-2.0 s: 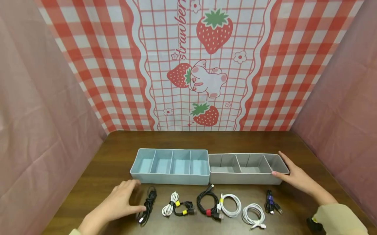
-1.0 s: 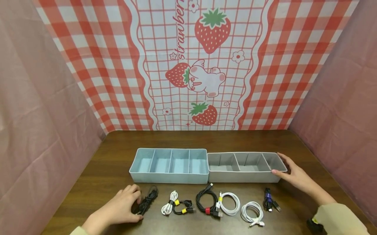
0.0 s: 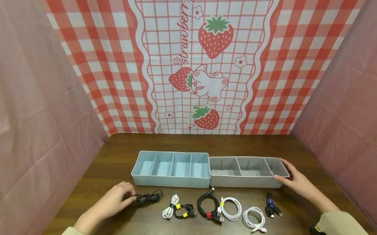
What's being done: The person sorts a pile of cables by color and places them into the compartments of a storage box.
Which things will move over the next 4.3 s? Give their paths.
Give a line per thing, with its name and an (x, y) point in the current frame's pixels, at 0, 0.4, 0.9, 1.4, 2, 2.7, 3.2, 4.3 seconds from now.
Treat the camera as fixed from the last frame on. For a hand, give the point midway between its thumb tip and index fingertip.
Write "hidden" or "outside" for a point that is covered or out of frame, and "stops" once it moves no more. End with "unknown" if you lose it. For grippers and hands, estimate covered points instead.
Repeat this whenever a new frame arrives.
thin black bundled cable: (145, 198) (147, 196) (144, 192) (141, 185) (140, 174) (138, 162) (142, 160) (145, 161)
left hand: (140, 197) (143, 189) (143, 185) (141, 177) (139, 166) (138, 153) (142, 151) (147, 154)

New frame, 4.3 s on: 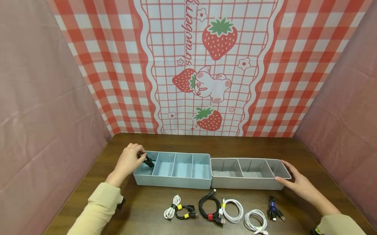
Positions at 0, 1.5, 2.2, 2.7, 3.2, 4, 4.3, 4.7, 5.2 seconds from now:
left hand: (150, 154) (147, 157) (154, 159) (162, 162) (170, 167) (185, 184) (189, 190) (191, 197) (193, 206)

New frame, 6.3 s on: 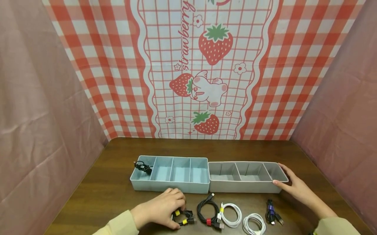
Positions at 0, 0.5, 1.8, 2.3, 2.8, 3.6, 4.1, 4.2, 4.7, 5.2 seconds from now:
black cable with yellow ties: (183, 217) (184, 216) (184, 206) (181, 200) (175, 191) (166, 175) (161, 170) (160, 169) (156, 169) (156, 170)
left hand: (185, 218) (186, 216) (185, 205) (182, 199) (178, 191) (169, 176) (164, 171) (162, 171) (160, 171) (159, 171)

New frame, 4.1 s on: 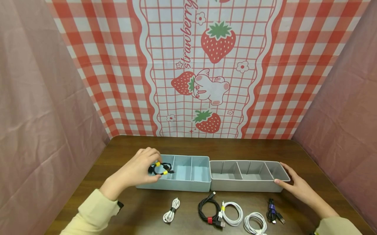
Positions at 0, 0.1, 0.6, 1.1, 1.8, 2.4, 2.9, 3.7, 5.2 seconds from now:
left hand: (165, 170) (164, 169) (161, 169) (161, 169) (162, 172) (166, 169) (167, 168) (166, 168) (179, 162)

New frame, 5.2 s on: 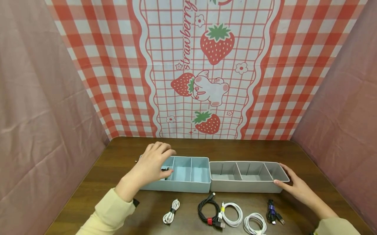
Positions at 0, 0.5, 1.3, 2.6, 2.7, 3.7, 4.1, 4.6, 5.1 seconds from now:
black cable with red tie: (209, 211) (209, 211) (209, 211) (209, 211) (209, 211) (209, 212) (209, 211) (205, 208) (200, 201)
left hand: (179, 162) (187, 166) (201, 185) (208, 211) (208, 212) (206, 218) (207, 214) (206, 207) (203, 199)

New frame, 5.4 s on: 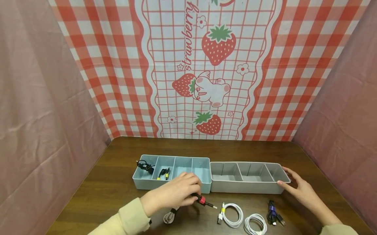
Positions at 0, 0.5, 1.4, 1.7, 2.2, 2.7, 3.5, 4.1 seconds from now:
black cable with red tie: (197, 198) (196, 193) (190, 180) (187, 173) (185, 166) (183, 164) (181, 170) (179, 170)
left hand: (202, 196) (199, 190) (191, 177) (189, 171) (187, 164) (185, 163) (184, 167) (183, 167)

